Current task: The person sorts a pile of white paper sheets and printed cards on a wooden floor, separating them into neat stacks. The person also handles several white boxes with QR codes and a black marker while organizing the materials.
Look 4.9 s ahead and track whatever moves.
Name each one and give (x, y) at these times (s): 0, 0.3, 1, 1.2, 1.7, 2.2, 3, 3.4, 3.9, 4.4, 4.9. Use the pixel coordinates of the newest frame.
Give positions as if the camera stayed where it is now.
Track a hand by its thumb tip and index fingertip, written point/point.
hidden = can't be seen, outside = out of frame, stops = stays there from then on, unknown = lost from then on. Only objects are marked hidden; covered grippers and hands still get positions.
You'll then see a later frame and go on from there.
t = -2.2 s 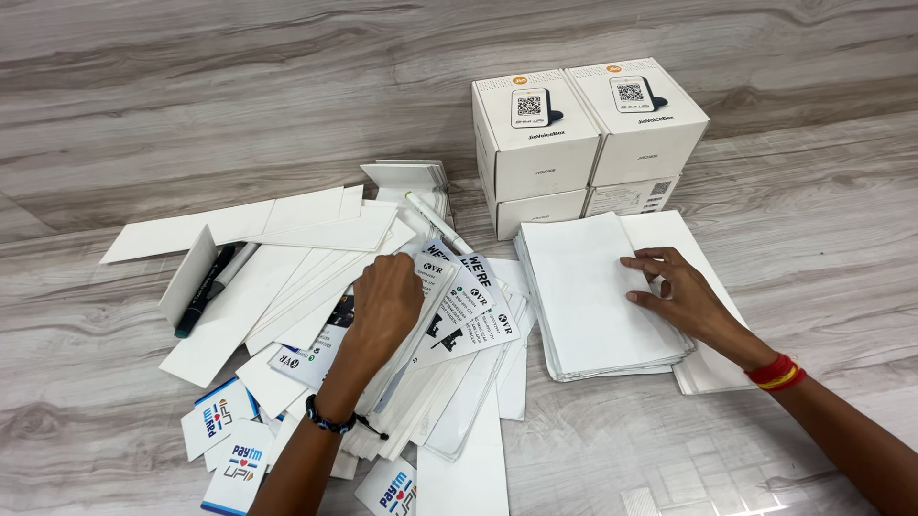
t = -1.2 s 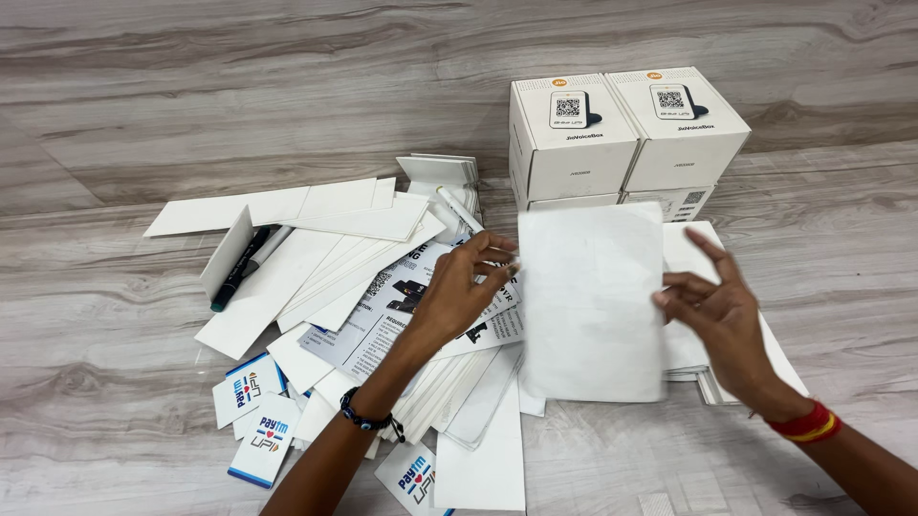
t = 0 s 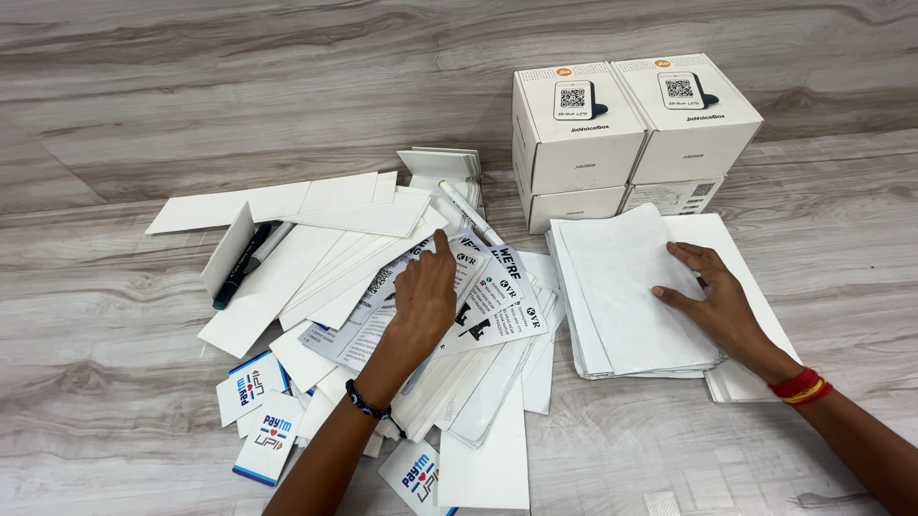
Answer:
hiring flyer with white back: (382, 310) (381, 313) (559, 282) (588, 277) (622, 281) (629, 293) (629, 293) hidden hidden hidden hidden
hiring flyer with white back: hidden hidden (389, 306) (389, 306) (389, 306) (389, 304) (562, 269) (595, 285) (637, 277) (636, 293) (636, 293)
hiring flyer with white back: hidden hidden hidden hidden hidden hidden (387, 309) (387, 309) (387, 309) (389, 306) (559, 247)
left hand: (435, 291)/(431, 235) (438, 281)/(446, 211) (501, 264)/(483, 215) (519, 274)/(505, 229) (464, 303)/(440, 259) (453, 281)/(437, 278) (509, 265)/(515, 266) (521, 263)/(524, 258) (463, 303)/(443, 271) (443, 281)/(431, 275) (506, 249)/(509, 259)
right hand: (655, 293)/(667, 249) (646, 302)/(672, 248) (641, 366)/(621, 337) (651, 331)/(635, 287) (657, 310)/(651, 268) (653, 323)/(658, 274) (622, 357)/(617, 339) (649, 324)/(637, 307) (668, 296)/(666, 269) (657, 308)/(656, 282) (643, 332)/(635, 318)

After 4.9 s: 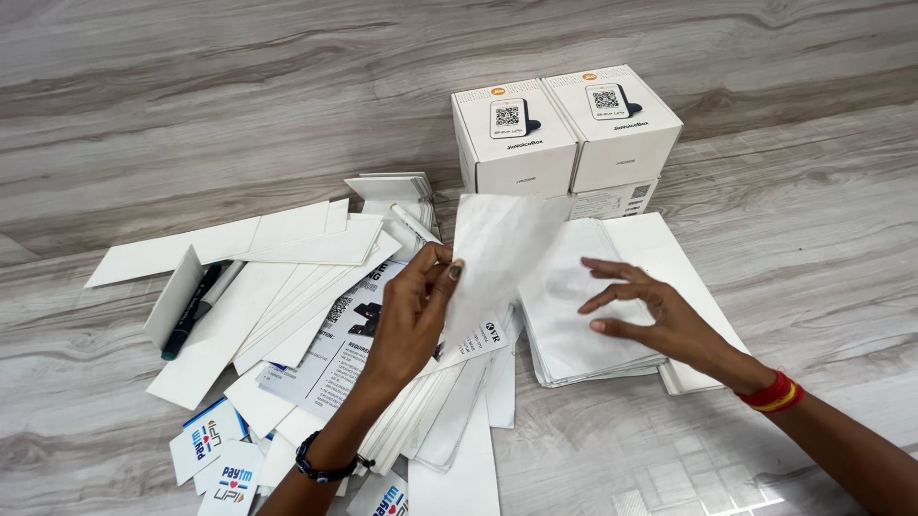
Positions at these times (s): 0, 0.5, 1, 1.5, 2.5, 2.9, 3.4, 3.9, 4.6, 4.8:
hiring flyer with white back: (499, 265) (563, 276) (574, 282) (578, 292) hidden hidden hidden hidden hidden hidden
hiring flyer with white back: (339, 344) (339, 344) (339, 344) (342, 340) (564, 295) (602, 299) (594, 308) stops
left hand: (455, 269)/(460, 278) (461, 289)/(448, 262) (423, 315)/(398, 276) (405, 301)/(399, 310) (486, 276)/(490, 258) (546, 295)/(508, 271) (551, 292)/(509, 282) (544, 306)/(524, 261) (431, 283)/(416, 267) (419, 280)/(415, 281)
right hand: (597, 335)/(590, 322) (618, 300)/(608, 272) (608, 303)/(606, 267) (607, 312)/(607, 275) (604, 319)/(593, 305) (618, 296)/(621, 268) (608, 374)/(585, 292) (615, 405)/(566, 323) (605, 400)/(566, 324) (602, 399)/(566, 324)

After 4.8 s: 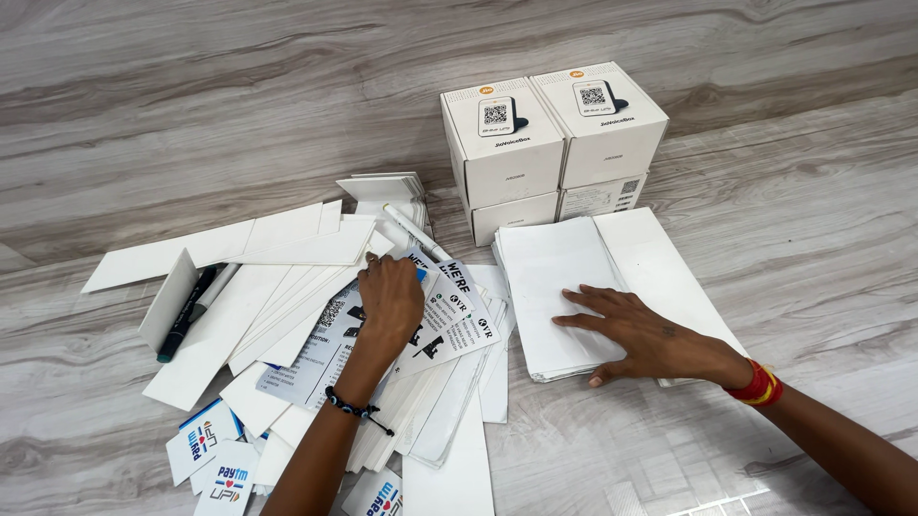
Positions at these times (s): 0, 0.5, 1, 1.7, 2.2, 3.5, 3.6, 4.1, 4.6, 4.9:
hiring flyer with white back: (341, 334) (497, 294) (550, 280) (574, 293) (574, 293) hidden hidden hidden hidden hidden
blue Paytm QR card with white back: hidden (339, 333) (339, 333) (344, 334) (347, 333) (563, 273) (566, 275) (601, 345) stops
hiring flyer with white back: hidden hidden hidden hidden hidden (333, 341) (333, 341) (334, 338) (511, 263) (517, 281)
left hand: (409, 279)/(406, 280) (448, 239)/(466, 258) (443, 270)/(438, 258) (402, 302)/(403, 297) (404, 303)/(406, 295) (428, 286)/(410, 261) (423, 293)/(407, 274) (408, 282)/(406, 286) (526, 337)/(540, 315) (531, 351)/(540, 336)
right hand: (591, 393)/(556, 319) (577, 353)/(566, 321) (601, 296)/(593, 259) (605, 307)/(600, 266) (602, 308)/(595, 271) (600, 303)/(589, 265) (602, 300)/(590, 265) (595, 303)/(590, 273) (626, 256)/(610, 233) (601, 302)/(600, 243)

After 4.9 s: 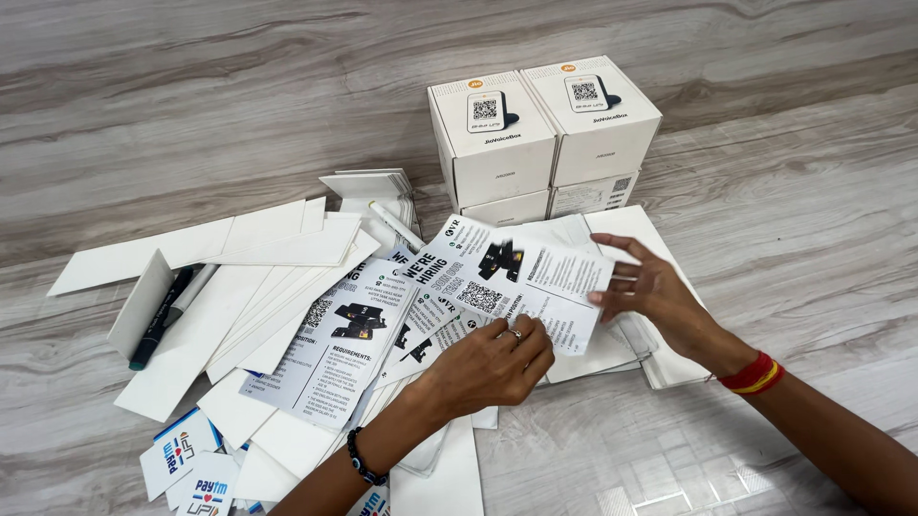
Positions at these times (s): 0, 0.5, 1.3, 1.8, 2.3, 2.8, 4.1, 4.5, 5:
hiring flyer with white back: (509, 282) (578, 265) (562, 293) (562, 293) hidden hidden hidden hidden hidden
hiring flyer with white back: (337, 340) (337, 340) (328, 339) (470, 267) (547, 244) (563, 281) (564, 341) hidden hidden
hiring flyer with white back: hidden hidden hidden (319, 339) (319, 339) (319, 339) (506, 273) (560, 287) (561, 293)
left hand: (524, 354)/(532, 338) (406, 289)/(388, 279) (391, 306)/(381, 267) (446, 263)/(454, 250) (440, 283)/(432, 254) (391, 305)/(394, 291) (463, 270)/(447, 221) (489, 285)/(463, 252) (514, 298)/(495, 278)
right hand: (594, 303)/(592, 242) (659, 313)/(665, 317) (557, 373)/(556, 350) (556, 369)/(548, 341) (590, 305)/(588, 254) (590, 320)/(602, 258) (575, 350)/(559, 313) (606, 289)/(595, 250) (588, 314)/(594, 270)

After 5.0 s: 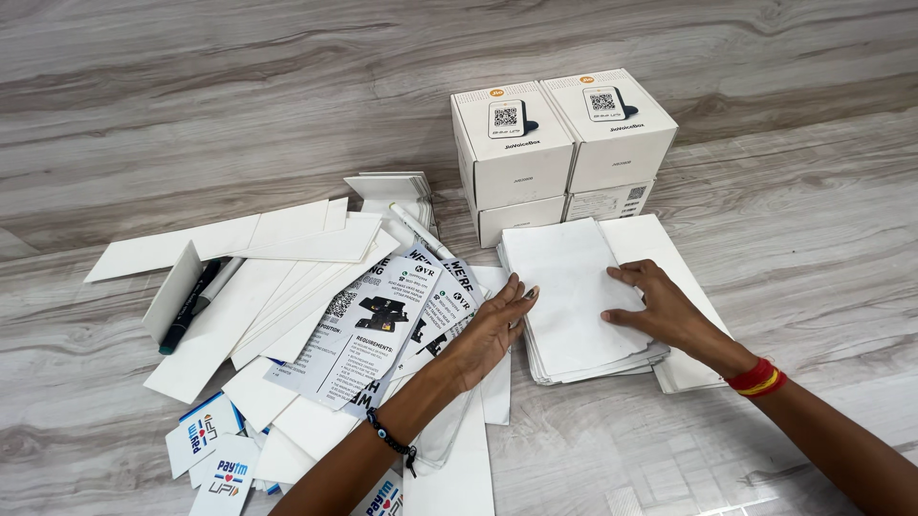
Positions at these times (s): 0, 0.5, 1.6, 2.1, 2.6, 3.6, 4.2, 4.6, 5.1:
hiring flyer with white back: (361, 330) (361, 330) (510, 277) (544, 273) (585, 288) (579, 301) hidden hidden hidden
hiring flyer with white back: hidden hidden (348, 325) (348, 325) (348, 325) (497, 256) (586, 283) (601, 294) (590, 298)
hiring flyer with white back: (443, 308) (443, 308) (443, 308) (443, 308) (443, 308) (443, 308) (443, 308) (443, 308) (379, 320)
left hand: (532, 297)/(511, 279) (427, 307)/(409, 261) (471, 287)/(451, 196) (476, 286)/(452, 219) (431, 320)/(420, 264) (462, 274)/(460, 214) (456, 314)/(440, 270) (444, 333)/(432, 280) (438, 315)/(444, 253)
right hand: (603, 318)/(610, 276) (592, 397)/(556, 319) (577, 375)/(559, 333) (602, 311)/(590, 290) (613, 314)/(610, 282) (598, 351)/(588, 328) (628, 301)/(616, 276) (633, 300)/(627, 273) (618, 313)/(610, 284)

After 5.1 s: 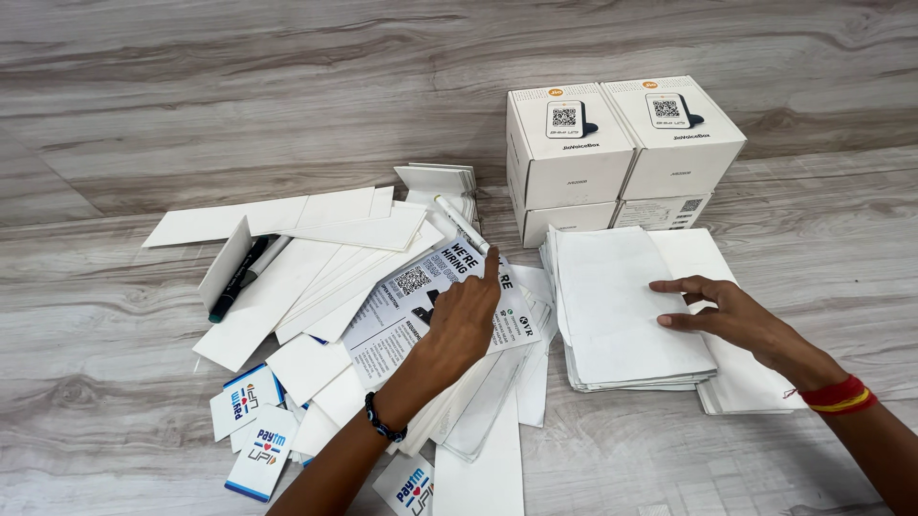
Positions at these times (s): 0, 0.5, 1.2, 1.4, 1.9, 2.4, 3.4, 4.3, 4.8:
hiring flyer with white back: (419, 308) (545, 264) (631, 275) (632, 292) (626, 303) (626, 303) hidden hidden hidden
hiring flyer with white back: (511, 328) (511, 328) (511, 328) (511, 328) (441, 314) (559, 258) (627, 282) (627, 305) (627, 305)
long white card: hidden hidden hidden hidden (389, 347) (389, 347) (389, 347) (396, 332) (592, 258)
left hand: (476, 308)/(488, 247) (517, 293)/(536, 222) (510, 329)/(506, 272) (487, 343)/(499, 290) (482, 336)/(495, 285) (509, 300)/(534, 235) (444, 293)/(434, 277) (464, 289)/(467, 260) (524, 292)/(520, 270)
right hand: (661, 323)/(653, 293) (646, 338)/(634, 307) (680, 316)/(666, 280) (675, 321)/(661, 283) (651, 330)/(646, 291) (630, 351)/(625, 330) (667, 316)/(659, 280) (647, 338)/(647, 306) (631, 401)/(609, 360)

